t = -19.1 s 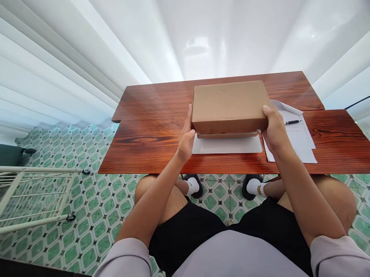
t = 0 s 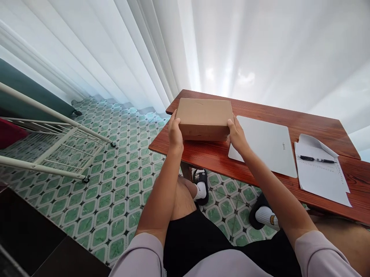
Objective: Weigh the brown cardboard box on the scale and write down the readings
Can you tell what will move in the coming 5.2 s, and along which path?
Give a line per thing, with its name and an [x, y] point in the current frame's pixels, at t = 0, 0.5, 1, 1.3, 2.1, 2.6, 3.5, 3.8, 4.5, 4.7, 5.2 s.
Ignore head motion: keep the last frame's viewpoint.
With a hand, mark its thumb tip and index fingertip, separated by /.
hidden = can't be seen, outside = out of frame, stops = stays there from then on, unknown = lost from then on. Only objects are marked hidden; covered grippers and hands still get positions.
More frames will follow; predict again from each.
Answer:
black pen: [317, 159] [317, 159] [317, 159] [317, 159] [317, 159] [317, 159] outside outside outside stops
right hand: [229, 119]/[226, 111] [224, 123]/[223, 115] [223, 123]/[223, 117] [239, 125]/[241, 115] [335, 162]/[326, 153] [325, 160]/[319, 156] [348, 162]/[351, 168] [336, 163]/[345, 173] stops

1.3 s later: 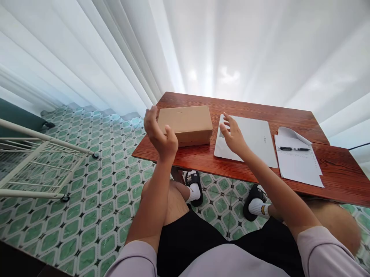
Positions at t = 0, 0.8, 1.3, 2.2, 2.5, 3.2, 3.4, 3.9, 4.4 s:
black pen: [294, 149] [294, 149] [294, 149] [356, 159] [348, 158] [343, 157] stops
left hand: [169, 126]/[157, 107] [285, 182]/[294, 179] [317, 184]/[313, 185] [307, 179]/[311, 177] [306, 179]/[311, 174] stops
right hand: [220, 124]/[222, 114] [310, 149]/[302, 142] [302, 149]/[297, 145] [319, 148]/[322, 153] [310, 151]/[318, 158] stops

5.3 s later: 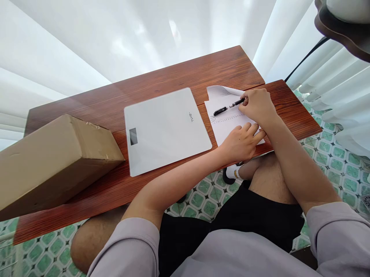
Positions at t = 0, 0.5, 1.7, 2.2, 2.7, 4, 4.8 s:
brown cardboard box: [58, 163] [58, 163] [58, 163] [58, 163] [58, 163] [60, 162] [44, 145]
left hand: [254, 141]/[259, 134] [255, 142]/[257, 136] [235, 150]/[230, 154] [151, 159]/[149, 168] outside outside outside
right hand: [242, 106]/[237, 103] [242, 107]/[239, 101] [250, 79]/[246, 95] [230, 93]/[233, 103] [190, 109]/[199, 119] [72, 152]/[77, 140] [76, 132]/[85, 118]

